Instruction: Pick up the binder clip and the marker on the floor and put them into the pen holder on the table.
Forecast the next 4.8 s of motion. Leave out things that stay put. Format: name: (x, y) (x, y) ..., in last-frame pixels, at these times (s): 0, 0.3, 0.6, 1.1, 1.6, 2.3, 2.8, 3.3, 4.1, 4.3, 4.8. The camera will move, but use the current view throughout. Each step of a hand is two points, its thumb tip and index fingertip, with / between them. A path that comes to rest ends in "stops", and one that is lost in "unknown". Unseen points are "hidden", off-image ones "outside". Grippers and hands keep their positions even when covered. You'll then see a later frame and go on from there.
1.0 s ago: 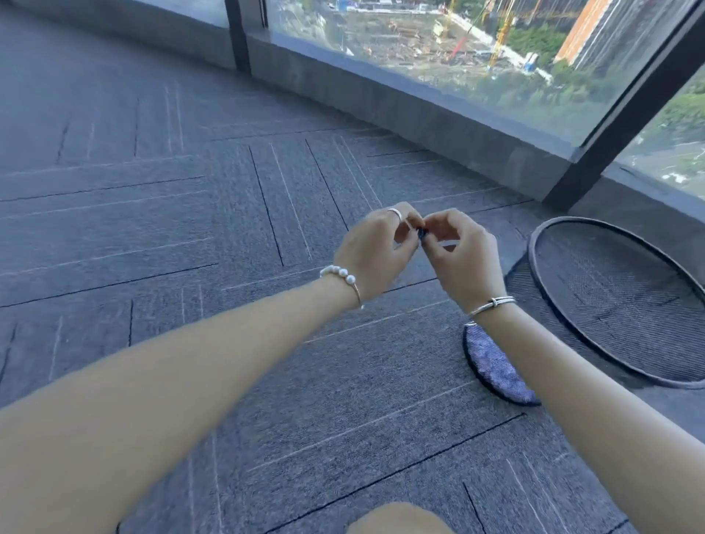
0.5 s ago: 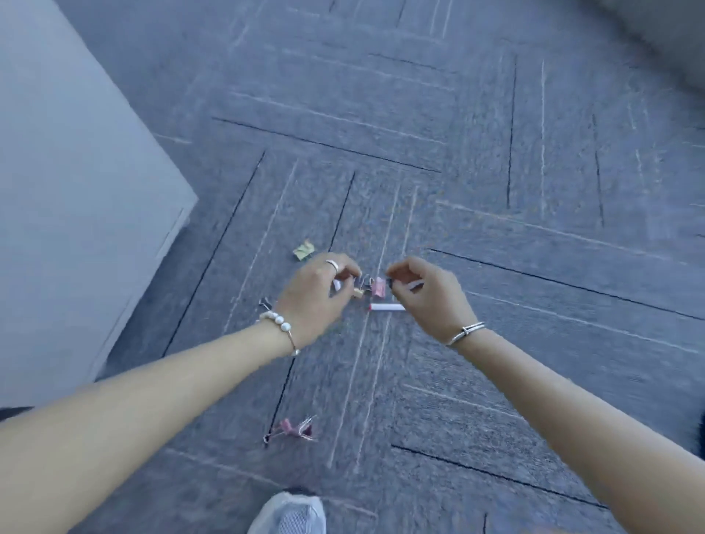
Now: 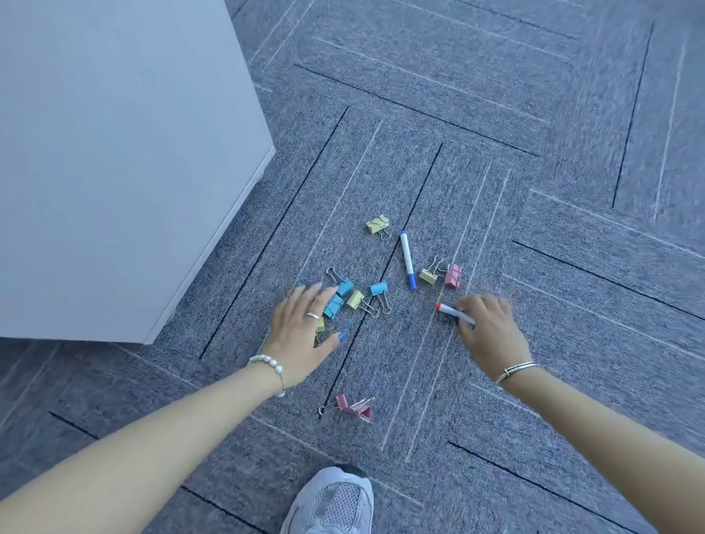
white marker with red cap: (455, 314) (449, 325) (462, 267) (405, 295) (441, 306) (460, 315) (430, 322) (347, 400) (374, 231) (375, 232) (414, 247)
bunch of colorful binder clips: (350, 299) (350, 299) (350, 299) (364, 294) (384, 285) (403, 307) (328, 274) (290, 305) (297, 294) (298, 296) (306, 299)
pink and yellow binder clips: (443, 275) (443, 275) (443, 275) (405, 298) (423, 327) (439, 329) (417, 344) hidden hidden hidden hidden
yellow binder clip: (378, 225) (378, 225) (378, 225) (378, 225) (378, 225) (378, 225) (378, 225) (378, 225) (375, 223) (386, 233) (413, 258)
left hand: (340, 331)/(331, 283) (351, 353)/(343, 296) (355, 434)/(361, 341) (383, 357)/(389, 295) (390, 312)/(393, 295) (405, 318)/(415, 289) (344, 273)/(342, 270) (310, 301)/(306, 301) (318, 291)/(314, 292) (319, 296)/(313, 295) (325, 296)/(321, 297)
right hand: (460, 316)/(459, 304) (446, 329)/(446, 328) (420, 287)/(462, 251) (395, 301)/(402, 285) (428, 303)/(424, 326) (437, 309)/(431, 313) (407, 318)/(399, 329) (328, 413)/(333, 386) (371, 233)/(374, 210) (367, 236)/(378, 220) (388, 261)/(410, 251)

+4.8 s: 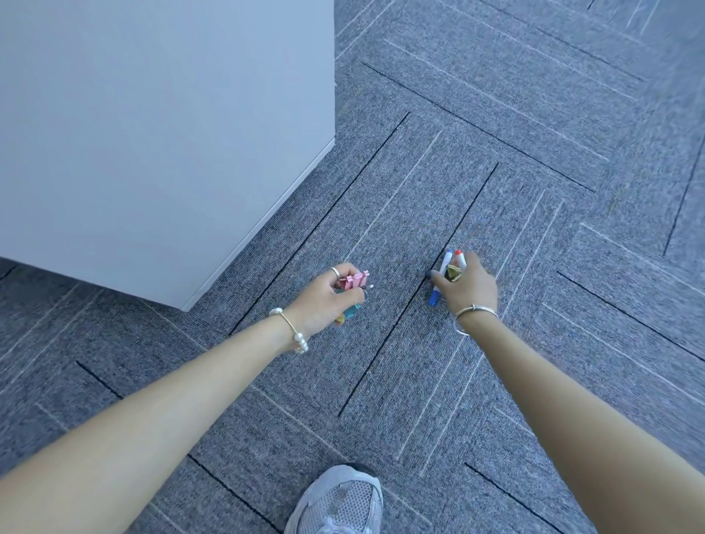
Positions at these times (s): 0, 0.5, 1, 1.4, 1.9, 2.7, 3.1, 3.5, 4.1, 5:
white marker with red cap: (460, 261) (458, 260) outside hidden hidden hidden hidden hidden hidden hidden
white marker with blue cap: (441, 276) (445, 290) (612, 158) hidden hidden hidden hidden hidden hidden hidden
bunch of colorful binder clips: (352, 293) (362, 279) (551, 37) hidden hidden hidden hidden hidden hidden hidden
yellow binder clip: (453, 272) (575, 175) hidden hidden hidden hidden hidden hidden hidden hidden
left hand: (368, 294)/(365, 294) (378, 283)/(375, 283) (556, 85)/(574, 52) unknown
right hand: (430, 271)/(453, 264) (444, 270)/(450, 275) (621, 118)/(617, 128) unknown

